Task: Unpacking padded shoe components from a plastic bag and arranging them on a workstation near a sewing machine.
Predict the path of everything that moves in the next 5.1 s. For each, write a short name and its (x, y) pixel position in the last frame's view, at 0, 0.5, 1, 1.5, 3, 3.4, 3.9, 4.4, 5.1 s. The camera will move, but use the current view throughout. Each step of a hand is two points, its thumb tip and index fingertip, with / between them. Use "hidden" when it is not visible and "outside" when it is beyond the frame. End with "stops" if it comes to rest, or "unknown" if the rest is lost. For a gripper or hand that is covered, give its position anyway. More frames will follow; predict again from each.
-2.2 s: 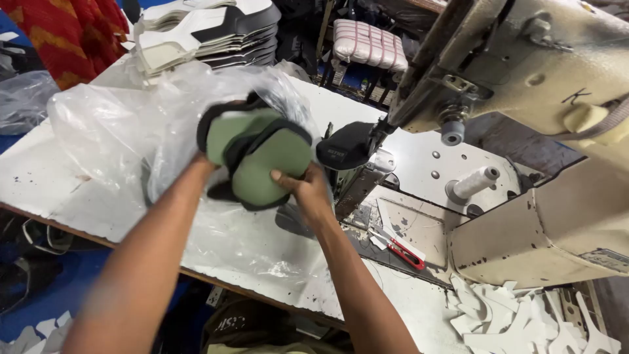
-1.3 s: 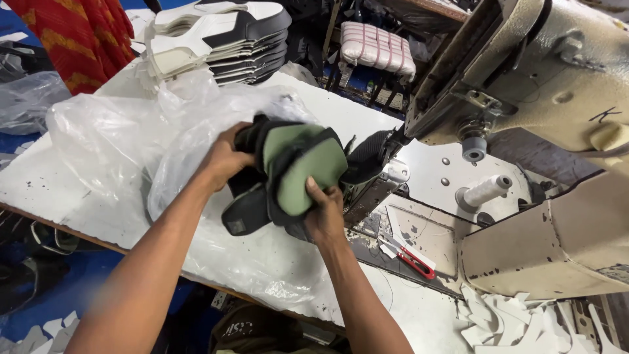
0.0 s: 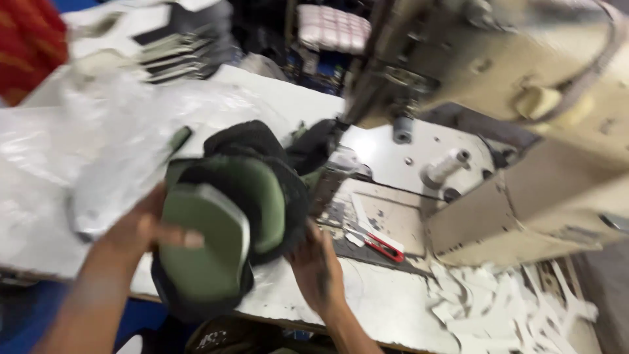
clear plastic bag: (103, 152) (103, 152) (103, 152) (166, 188) (181, 195) (148, 184) (224, 190) stops
stack of green and black shoe pads: (228, 221) (404, 220) (409, 211) (402, 206) stops
black and green padded shoe tongue: (179, 141) (179, 141) (179, 141) (179, 141) (179, 174) (318, 233) (429, 295) (432, 271) (443, 207)
left hand: (192, 247)/(207, 186) (423, 214)/(417, 199) (356, 224)/(346, 207) (127, 207)/(89, 195) (98, 202)/(106, 197) (72, 206)/(73, 202) (387, 331)/(374, 277) (369, 276)/(368, 239) (394, 257)/(365, 219)
right hand: (329, 232)/(299, 212) (453, 272)/(461, 250) (400, 236)/(419, 207) (239, 239)/(235, 222) (188, 191)/(181, 168) (340, 249)/(345, 227) (440, 300)/(438, 293) (440, 275)/(441, 257) (457, 201)/(462, 193)

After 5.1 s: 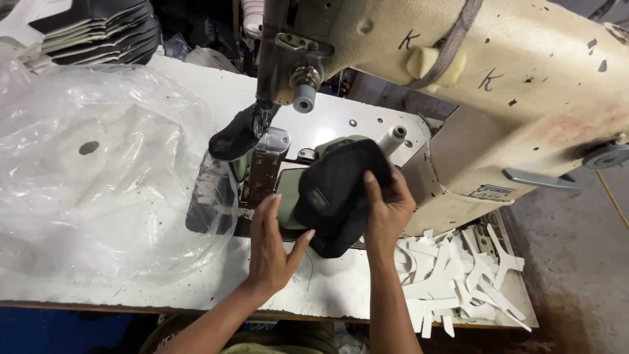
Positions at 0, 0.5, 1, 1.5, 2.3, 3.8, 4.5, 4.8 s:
black and green padded shoe tongue: (344, 179) (305, 215) (262, 229) (253, 164) (233, 135) (230, 132) (235, 130) (234, 121)
left hand: (312, 233)/(280, 196) (279, 211)/(280, 199) (263, 220)/(250, 210) (251, 141)/(234, 137) (248, 104)/(253, 106) (250, 162)/(251, 146) (239, 152)/(243, 131) (235, 132)/(241, 118)
right hand: (366, 174)/(372, 166) (329, 226)/(348, 209) (284, 234)/(283, 204) (266, 150)/(266, 140) (260, 118)/(265, 123) (262, 161)/(261, 173) (485, 195)/(498, 186) (493, 201)/(512, 193)

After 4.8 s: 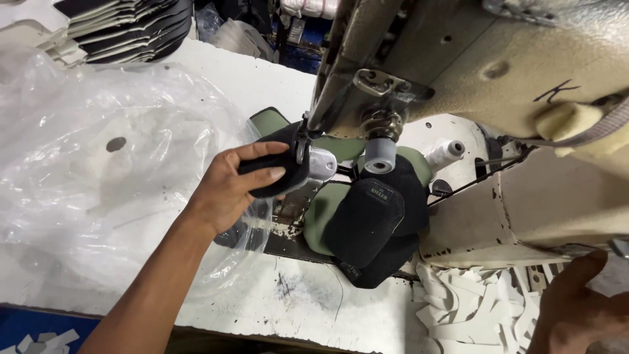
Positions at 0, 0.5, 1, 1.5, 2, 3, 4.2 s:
black and green padded shoe tongue: (278, 162) (256, 165) (259, 144) (259, 179) (270, 141) (277, 141) hidden
black and green padded shoe tongue: (364, 221) (364, 221) (364, 221) (364, 221) (364, 221) (318, 248) (267, 158)
left hand: (279, 173)/(285, 151) (277, 177)/(274, 150) (231, 156)/(217, 148) (270, 198)/(262, 182) (286, 159)/(275, 140) (311, 247)/(303, 225) (291, 186)/(284, 166)
right hand: (598, 270)/outside (594, 264)/(611, 263) (595, 275)/(614, 267) (594, 249)/(620, 242) (604, 257)/(609, 247) (331, 261)/(332, 236) (304, 149)/(309, 151)

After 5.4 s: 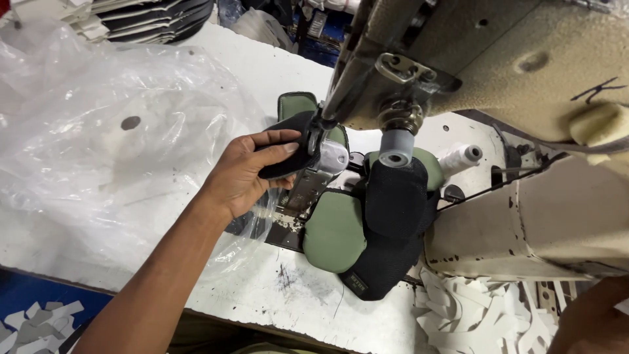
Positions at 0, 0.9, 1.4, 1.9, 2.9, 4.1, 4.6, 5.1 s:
black and green padded shoe tongue: (290, 146) (278, 144) (268, 193) (276, 154) (307, 141) hidden hidden hidden
black and green padded shoe tongue: (396, 197) (396, 197) (396, 197) (396, 197) (404, 222) (296, 188) (271, 168) (274, 169)
left hand: (288, 147)/(297, 137) (273, 156)/(262, 144) (266, 211)/(265, 195) (284, 167)/(276, 154) (341, 253)/(330, 230) (301, 138)/(300, 135) (304, 185)/(295, 160) (286, 184)/(290, 161)
right hand: (611, 290)/(601, 304) (617, 288)/outside (622, 287)/outside outside (417, 242)/(449, 239) (321, 154)/(331, 159) (321, 150)/(328, 154) (619, 308)/outside

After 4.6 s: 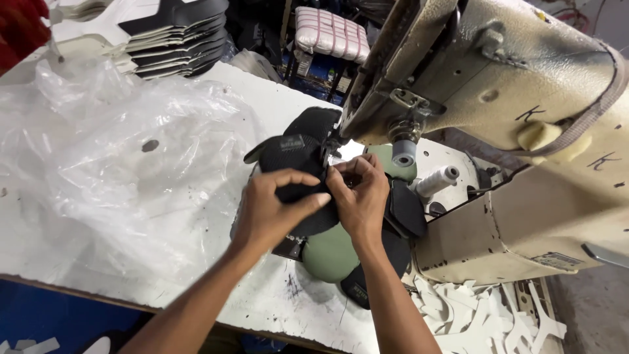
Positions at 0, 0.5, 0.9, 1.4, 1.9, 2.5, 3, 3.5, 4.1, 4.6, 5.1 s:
black and green padded shoe tongue: (295, 182) (295, 184) (296, 181) (302, 178) (289, 168) (292, 185) (300, 157) stops
black and green padded shoe tongue: (329, 254) (329, 254) (329, 254) (329, 254) (329, 254) (329, 254) (329, 254) (334, 258) (304, 303) (305, 287) (317, 220)
left hand: (320, 198)/(311, 177) (302, 197)/(304, 179) (303, 183)/(304, 170) (305, 187)/(306, 179) (301, 181)/(289, 163) (290, 203)/(284, 190) (307, 171)/(288, 141) (305, 167)/(291, 152) (301, 248)/(301, 215) (309, 265)/(305, 238) (311, 182)/(308, 173)
right hand: (333, 169)/(337, 173) (572, 302)/(591, 298) (565, 310)/(580, 320) (578, 313)/(576, 328) (585, 299)/(590, 288) (585, 302)/(591, 298) (584, 311)/(582, 293) (338, 253)/(364, 221) (354, 312)/(346, 313) (321, 279)/(321, 254) (331, 193)/(334, 185)

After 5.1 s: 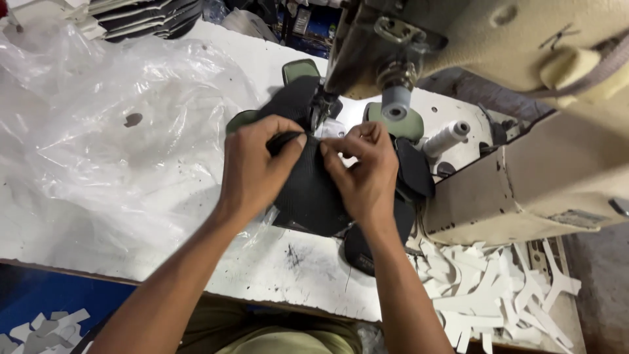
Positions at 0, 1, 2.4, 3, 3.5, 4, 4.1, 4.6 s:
black and green padded shoe tongue: (310, 187) (277, 156) (289, 179) (289, 158) (306, 125) (296, 139) (292, 138) (275, 139)
left hand: (301, 143)/(298, 134) (289, 166)/(291, 137) (297, 193)/(292, 159) (289, 192)/(296, 162) (306, 145)/(312, 123) (297, 155)/(297, 133) (293, 156)/(292, 131) (265, 147)/(246, 137)
right hand: (325, 155)/(328, 145) (320, 170)/(322, 172) (316, 201)/(316, 216) (574, 261)/(594, 256) (603, 269)/(600, 290) (594, 235)/(586, 254) (587, 241)/(578, 260) (585, 268)/(609, 264)

